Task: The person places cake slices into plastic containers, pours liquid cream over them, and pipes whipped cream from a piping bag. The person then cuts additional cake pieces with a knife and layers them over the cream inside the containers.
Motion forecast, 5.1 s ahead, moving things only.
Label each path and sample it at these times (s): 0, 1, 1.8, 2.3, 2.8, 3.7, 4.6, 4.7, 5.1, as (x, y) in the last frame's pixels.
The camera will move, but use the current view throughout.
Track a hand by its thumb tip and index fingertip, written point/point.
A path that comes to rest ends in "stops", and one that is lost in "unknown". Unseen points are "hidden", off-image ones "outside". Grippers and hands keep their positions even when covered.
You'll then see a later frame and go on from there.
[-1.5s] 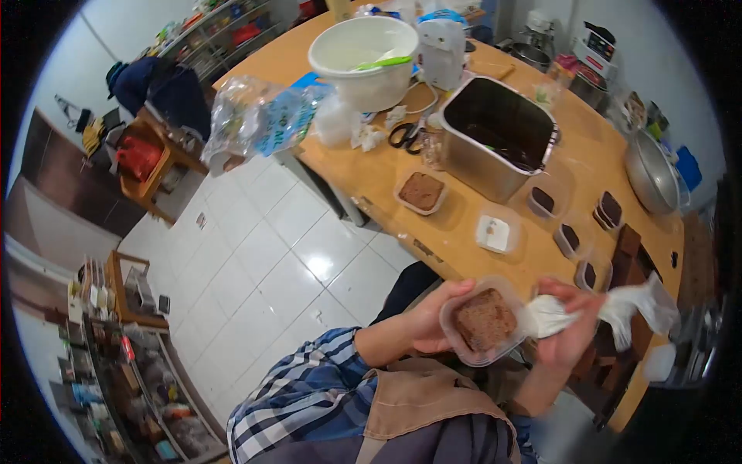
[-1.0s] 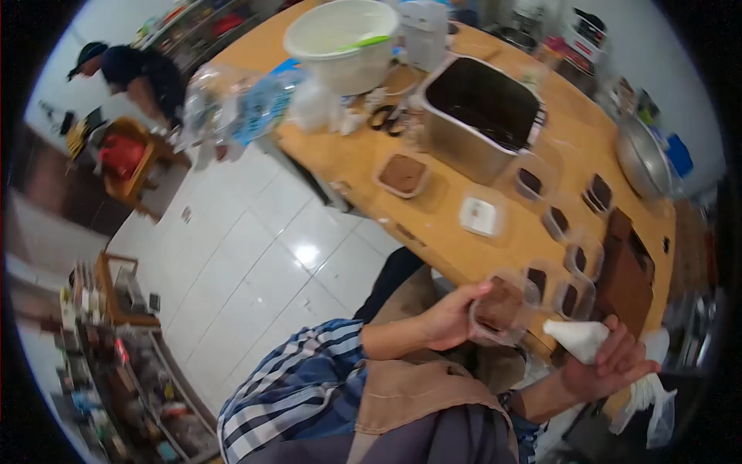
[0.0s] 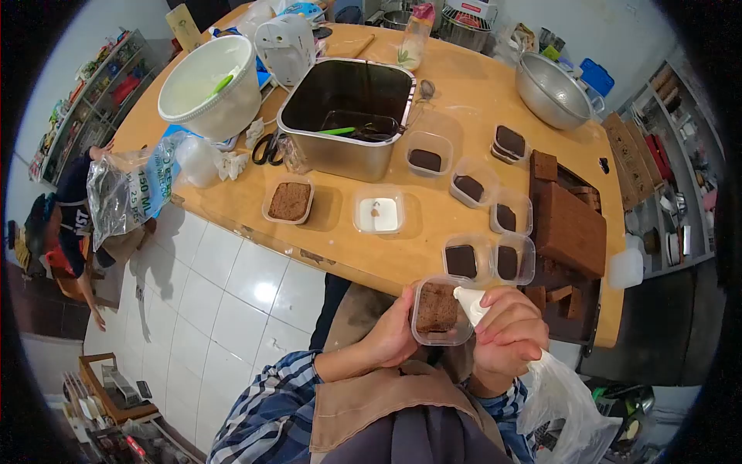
clear plastic container with cake layer: (442, 311) (435, 320) (428, 322) stops
piping bag of whipped cream: (516, 346) (506, 347) (518, 337) (527, 327) (522, 323) (519, 331) (523, 333) stops
left hand: (406, 283)/(447, 284) (406, 286)/(447, 287) (395, 282)/(444, 288) (390, 278)/(441, 288) (382, 273)/(437, 286) (380, 273)/(434, 288) (391, 275)/(437, 289) (391, 275)/(437, 290) (384, 273)/(433, 287)
right hand: (542, 364)/(499, 337) (528, 373)/(484, 341) (543, 338)/(488, 337) (540, 321)/(489, 338) (515, 318)/(488, 328) (508, 321)/(490, 330) (519, 324)/(495, 322) (510, 321)/(496, 318) (514, 327)/(495, 329)

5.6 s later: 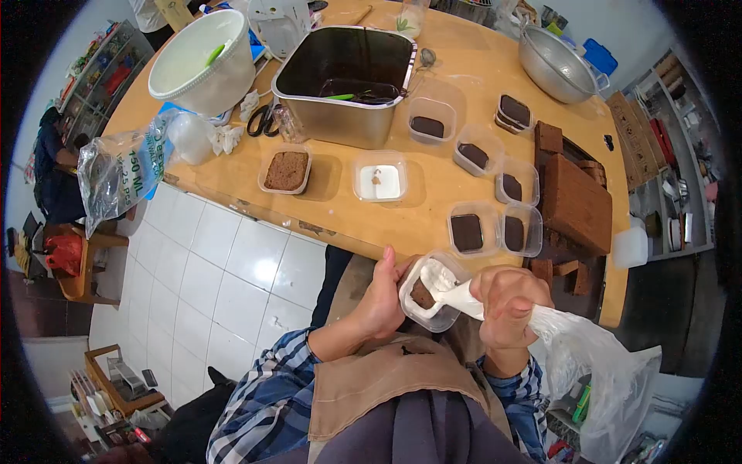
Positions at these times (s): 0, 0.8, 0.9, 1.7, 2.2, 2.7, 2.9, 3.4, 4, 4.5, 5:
clear plastic container with cake layer: (431, 292) (432, 301) (432, 301) (437, 291) (432, 294) (434, 293) (434, 292) (439, 302) (456, 293) stops
piping bag of whipped cream: (533, 317) (528, 317) (525, 316) (558, 299) (525, 313) (527, 315) (523, 317) (527, 305) (554, 278) (539, 272) (536, 276)
right hand: (516, 307)/(502, 303) (521, 311)/(487, 309) (519, 308)/(485, 308) (574, 291)/(548, 275) (510, 311)/(505, 287) (514, 311)/(512, 293) (508, 308)/(504, 296) (515, 284)/(507, 287) (608, 258)/(585, 265) (589, 244)/(561, 252) (582, 248)/(552, 259)

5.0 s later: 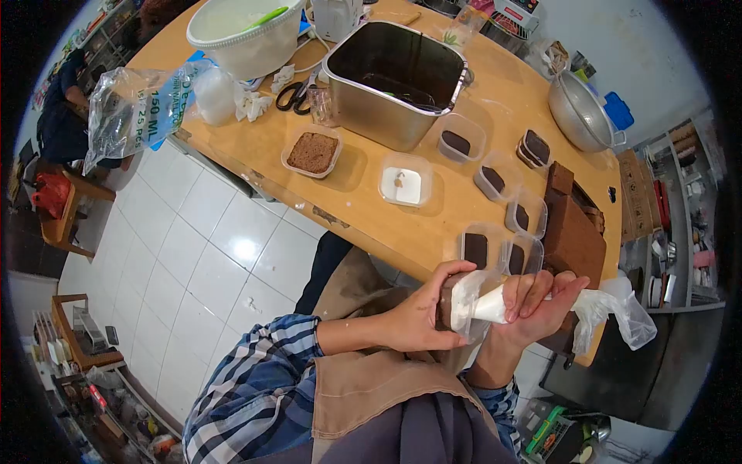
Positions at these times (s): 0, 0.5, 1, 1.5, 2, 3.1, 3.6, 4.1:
clear plastic container with cake layer: (466, 304) (468, 310) (465, 310) (470, 317) (469, 314) (480, 315) stops
piping bag of whipped cream: (543, 302) (546, 302) (557, 323) (549, 315) (544, 327) (552, 312) stops
left hand: (466, 343)/(474, 264) (465, 348)/(476, 272) (462, 343)/(466, 269) (466, 334)/(466, 292) (468, 332)/(470, 283) (467, 331)/(475, 288) stops
right hand: (585, 284)/(561, 289) (590, 290)/(567, 289) (601, 324)/(574, 320) (591, 312)/(564, 312) (595, 347)/(563, 337) (591, 303)/(567, 311) (594, 304)/(567, 309) (591, 303)/(560, 312)

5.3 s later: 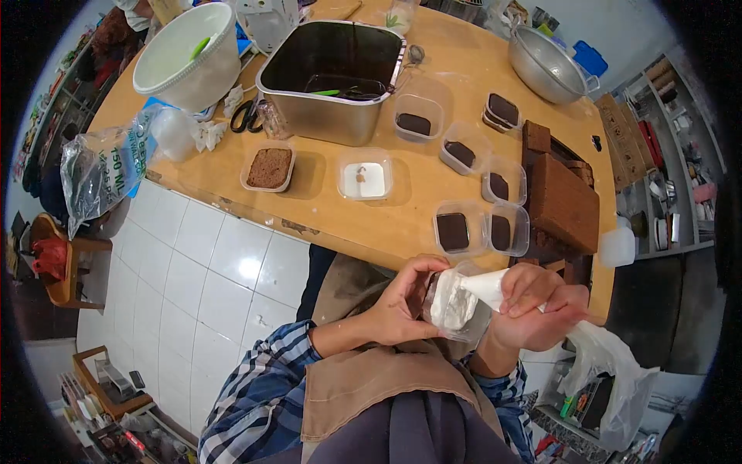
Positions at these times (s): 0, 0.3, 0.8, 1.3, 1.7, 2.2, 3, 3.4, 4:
clear plastic container with cake layer: (454, 303) (456, 303) (452, 305) (302, 274) (229, 288) (195, 237) (203, 241) (358, 251) (369, 256)
piping bag of whipped cream: (547, 311) (547, 317) (548, 306) (485, 193) (269, 224) (246, 206) (233, 144) stops
left hand: (445, 336)/(446, 266) (443, 339)/(445, 266) (436, 339)/(447, 267) (255, 286)/(302, 243) (182, 288)/(212, 250) (163, 252)/(190, 215) (171, 258)/(196, 214) (320, 227)/(368, 223) (322, 229)/(384, 218)
right hand: (589, 314)/(548, 305) (582, 324)/(547, 303) (584, 301)/(546, 294) (472, 180)/(430, 184) (257, 253)/(266, 242) (238, 245)/(238, 241) (257, 209)/(277, 148) (549, 273)/(562, 248) (591, 307)/(596, 301)

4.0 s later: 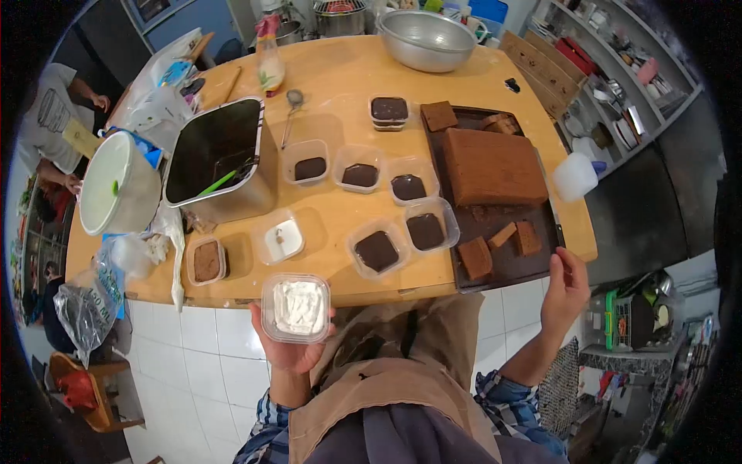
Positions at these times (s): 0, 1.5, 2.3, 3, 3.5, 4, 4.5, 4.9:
clear plastic container with cake layer: (296, 309) (316, 301) (315, 300) (315, 299) (314, 299) (322, 303) (349, 313) (361, 316)
square chocolate cake slice: (438, 115) (449, 120) (497, 124) (492, 124) (497, 96) (538, 184) (371, 305) (356, 316)
left hand: (250, 302)/(296, 272) (276, 303)/(322, 275) (274, 300)/(321, 271) (274, 301)/(324, 271) (274, 301)/(323, 269) (275, 305)/(320, 275) (323, 317)/(350, 283) (322, 313)/(357, 285)
right hand: (556, 259)/(560, 251) (449, 129)/(452, 114) (522, 119)/(527, 110) (481, 124)/(495, 117) (499, 114)/(502, 76) (502, 211)/(525, 143) (370, 333)/(382, 275) (363, 341)/(364, 295)

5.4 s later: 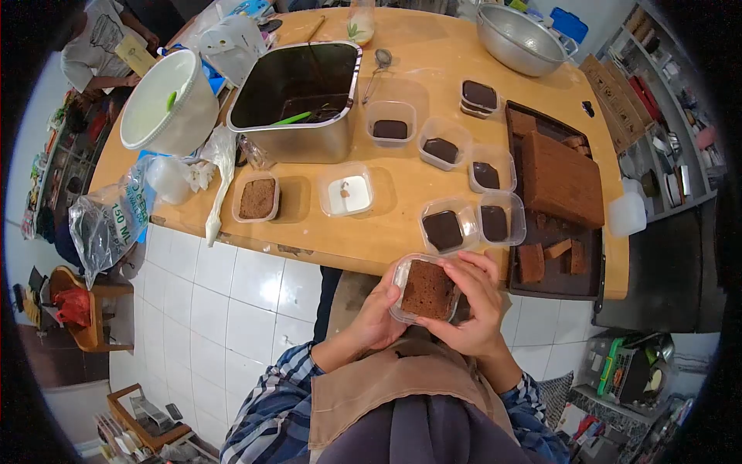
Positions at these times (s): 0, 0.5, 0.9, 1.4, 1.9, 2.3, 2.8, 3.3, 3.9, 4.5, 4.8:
clear plastic container with cake layer: (424, 291) (424, 292) (423, 292) (418, 289) (413, 288) (412, 286) (413, 288) (415, 293) (401, 282) (390, 275) (386, 273)
square chocolate cake slice: (427, 290) (424, 292) (421, 292) (415, 290) (411, 286) (410, 285) (410, 286) (410, 292) (398, 280) (390, 275) (387, 272)
left hand: (393, 286)/(421, 257) (393, 286)/(419, 257) (396, 289)/(418, 257) (410, 310)/(415, 254) (402, 310)/(411, 254) (398, 308)/(408, 253) (401, 310)/(409, 254) (397, 315)/(411, 256) (403, 306)/(406, 258) (396, 295)/(400, 255) (392, 290)/(391, 254)
right hand: (421, 317)/(445, 267) (419, 318)/(441, 270) (416, 319)/(433, 273) (413, 325)/(424, 271) unknown

